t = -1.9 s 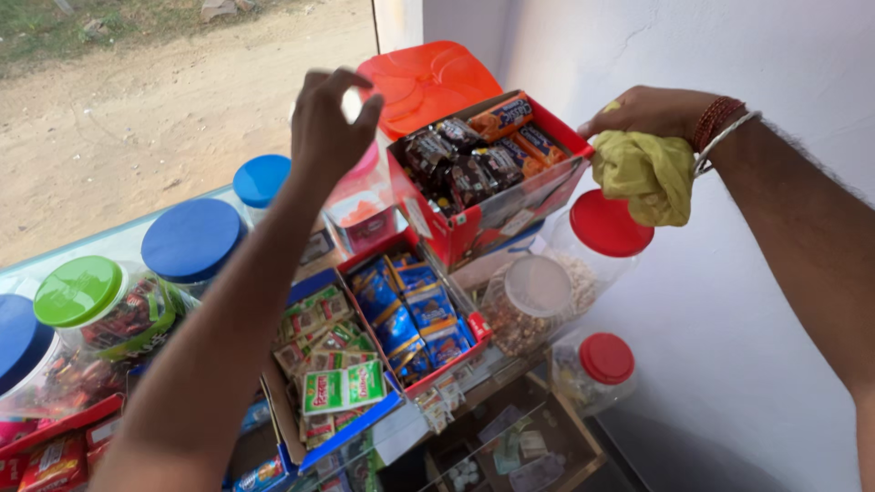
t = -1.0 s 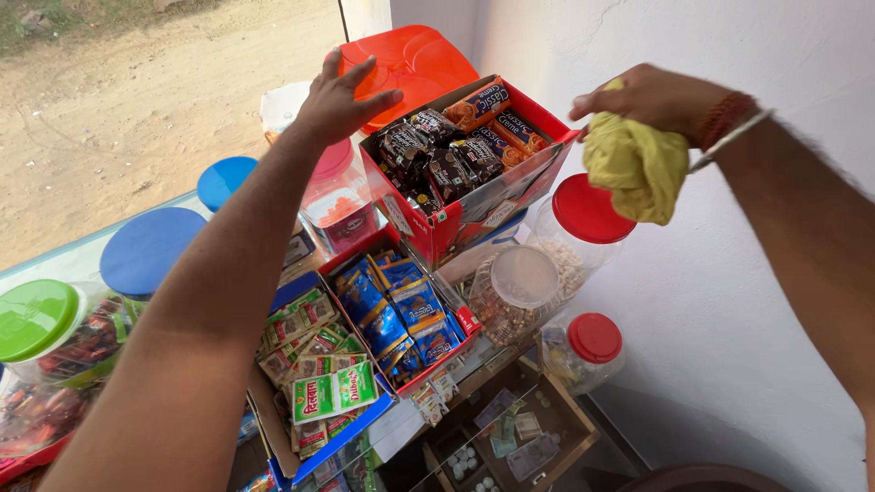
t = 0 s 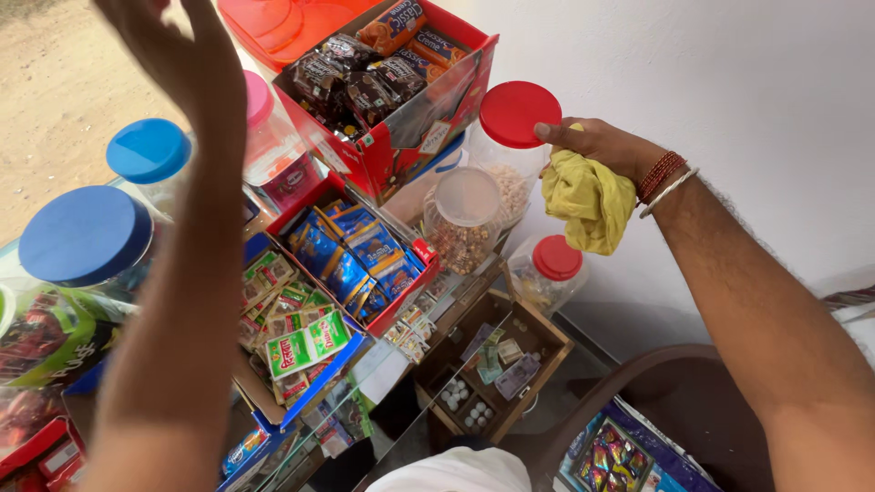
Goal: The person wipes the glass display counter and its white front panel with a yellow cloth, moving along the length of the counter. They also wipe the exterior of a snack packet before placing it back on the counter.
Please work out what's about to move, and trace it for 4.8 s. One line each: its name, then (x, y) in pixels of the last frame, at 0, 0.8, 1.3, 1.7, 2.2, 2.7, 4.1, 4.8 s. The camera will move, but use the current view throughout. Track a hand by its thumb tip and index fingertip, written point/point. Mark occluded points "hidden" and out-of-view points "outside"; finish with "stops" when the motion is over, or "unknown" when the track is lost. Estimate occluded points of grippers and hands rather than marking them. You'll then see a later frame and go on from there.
yellow cloth: (588, 200) (598, 273) (537, 293) (568, 254) (595, 247) (294, 376) outside outside
right hand: (538, 131)/(545, 155) (547, 209)/(553, 231) (509, 239)/(516, 236) (538, 206)/(573, 154) (559, 189)/(590, 145) (265, 350)/(263, 321) (57, 371)/outside outside

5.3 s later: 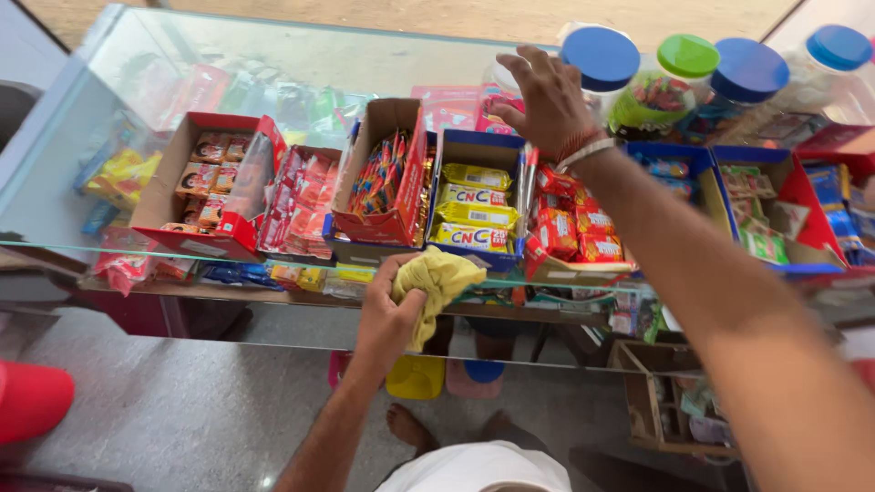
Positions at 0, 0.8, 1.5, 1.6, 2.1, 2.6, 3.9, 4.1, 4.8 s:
yellow cloth: (433, 284) (462, 315) (227, 280) (223, 268) (204, 227) (78, 213) (61, 114) (78, 117) (142, 70)
left hand: (421, 291)/(424, 261) (441, 352)/(440, 289) (228, 308)/(223, 265) (214, 300)/(204, 250) (172, 249)/(178, 210) (82, 213)/(98, 201) (70, 119)/(70, 112) (85, 106)/(86, 100) (142, 58)/(147, 53)
right hand: (493, 116)/(500, 63) (456, 323)/(462, 294) (197, 283)/(218, 259) (200, 267)/(219, 245) (195, 217)/(211, 205) (42, 213)/(72, 178) (44, 142)/(39, 108) (72, 125)/(65, 94) (143, 82)/(144, 54)

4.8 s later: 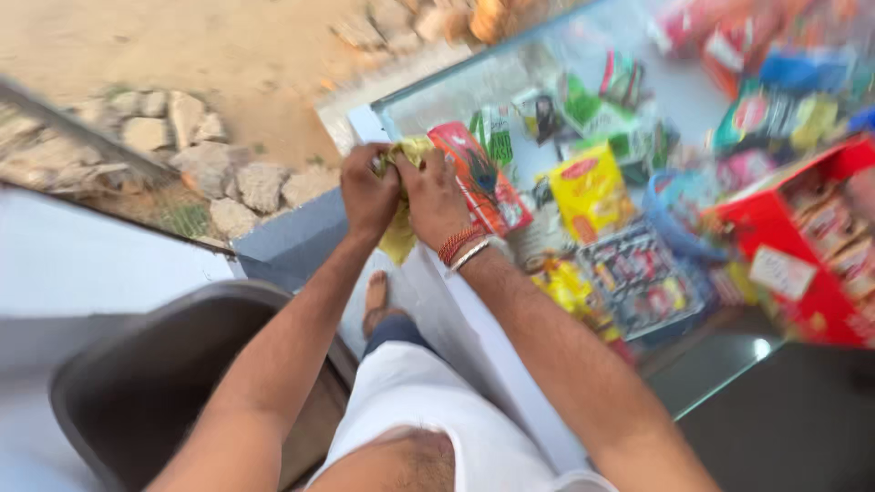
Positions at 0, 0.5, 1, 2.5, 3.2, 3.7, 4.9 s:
yellow cloth: (403, 184) (396, 153) (391, 178) (714, 71) (708, 95) (713, 109) hidden
left hand: (390, 167)/(391, 155) (389, 129)/(396, 113) (404, 167)/(418, 164) (698, 46)/(767, 36) (786, 20)/(835, 8) (789, 32)/(835, 29) (765, 84)/(822, 78)
right hand: (416, 200)/(397, 158) (410, 164)/(407, 125) (408, 168)/(423, 136) (690, 86)/(733, 58) (667, 106)/(704, 85) (690, 102)/(725, 86) unknown

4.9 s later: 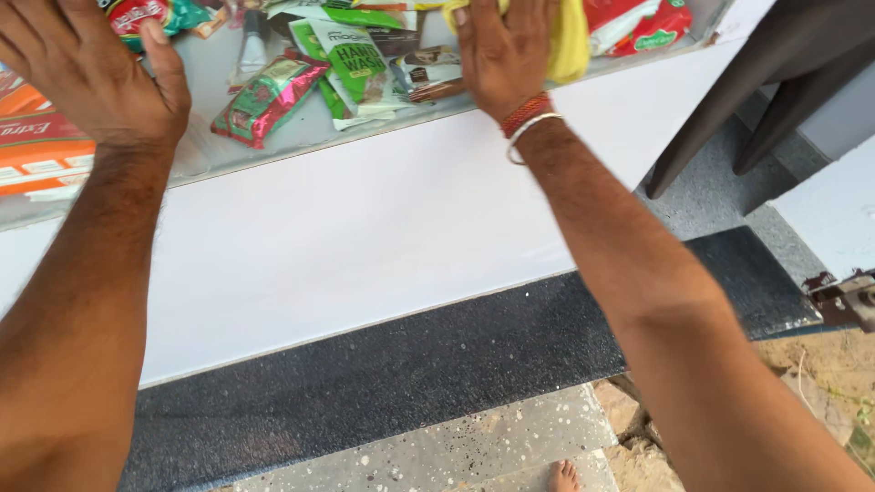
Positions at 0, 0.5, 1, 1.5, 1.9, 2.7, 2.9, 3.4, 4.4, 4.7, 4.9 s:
yellow cloth: hidden (560, 16) (591, 43) (782, 26) outside outside (864, 49) (561, 105) outside outside outside
left hand: (159, 41)/outside (525, 86)/outside (541, 96)/outside (538, 79)/outside (533, 84)/outside (523, 80)/outside (521, 80)/outside (499, 44)/outside outside outside outside

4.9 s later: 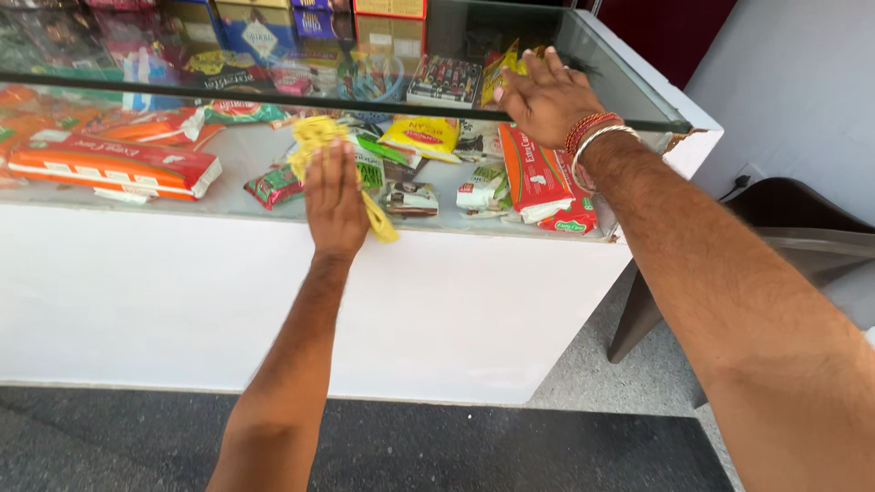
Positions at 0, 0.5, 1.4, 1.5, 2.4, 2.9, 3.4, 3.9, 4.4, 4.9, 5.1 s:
yellow cloth: (332, 157) (480, 165) (466, 183) (429, 189) (373, 221) (131, 227) (202, 150) (352, 174) (122, 143) (443, 144) (488, 140)
left hand: (363, 174)/(358, 139) (488, 187)/(508, 156) (464, 209)/(485, 186) (423, 210)/(446, 187) (369, 244)/(387, 221) (175, 239)/(137, 207) (215, 185)/(223, 147) (382, 201)/(387, 171) (159, 171)/(153, 134) (431, 195)/(446, 158) (482, 188)/(498, 149)
right hand: (504, 89)/(513, 62) (487, 92)/(504, 55) (482, 80)/(487, 68) (483, 79)/(493, 73) (477, 79)/(482, 84) (415, 100)/(412, 91) (313, 65)/(310, 46) (303, 47)/(299, 53) (297, 67)/(308, 58) (306, 82)/(313, 70) (303, 86)/(315, 78)

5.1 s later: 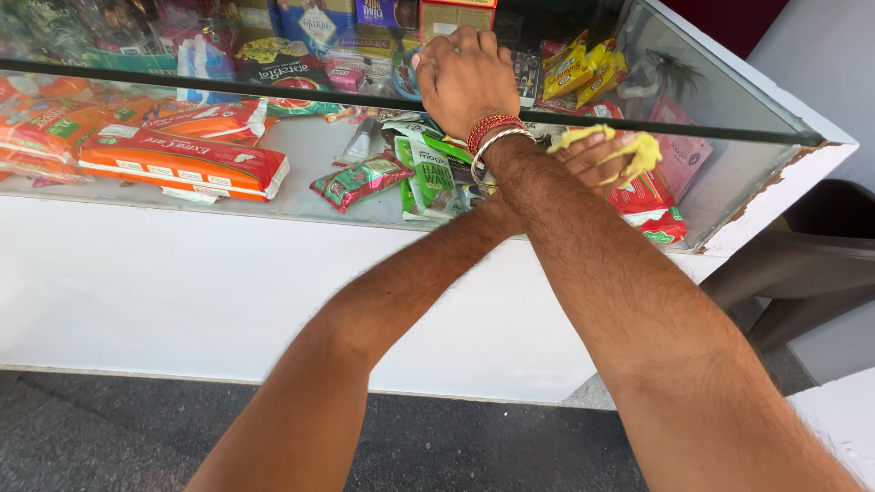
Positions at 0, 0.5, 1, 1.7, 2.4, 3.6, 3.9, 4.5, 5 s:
yellow cloth: (612, 153) (306, 185) (279, 137) (140, 79) (100, 143) (117, 43) outside (18, 142) outside
left hand: (592, 203)/(621, 165) (309, 212)/(326, 187) (309, 179)/(293, 143) (197, 134)/(165, 84) (139, 171)/(121, 130) (137, 111)/(109, 59) (30, 161)/outside (79, 189)/(29, 148) outside
right hand: (424, 64)/(434, 55) (396, 73)/(421, 62) (368, 76)/(396, 72) (373, 75)/(401, 75) (186, 44)/(211, 13) (173, 44)/(188, 12) (166, 41)/(178, 15) (157, 54)/(171, 27) outside

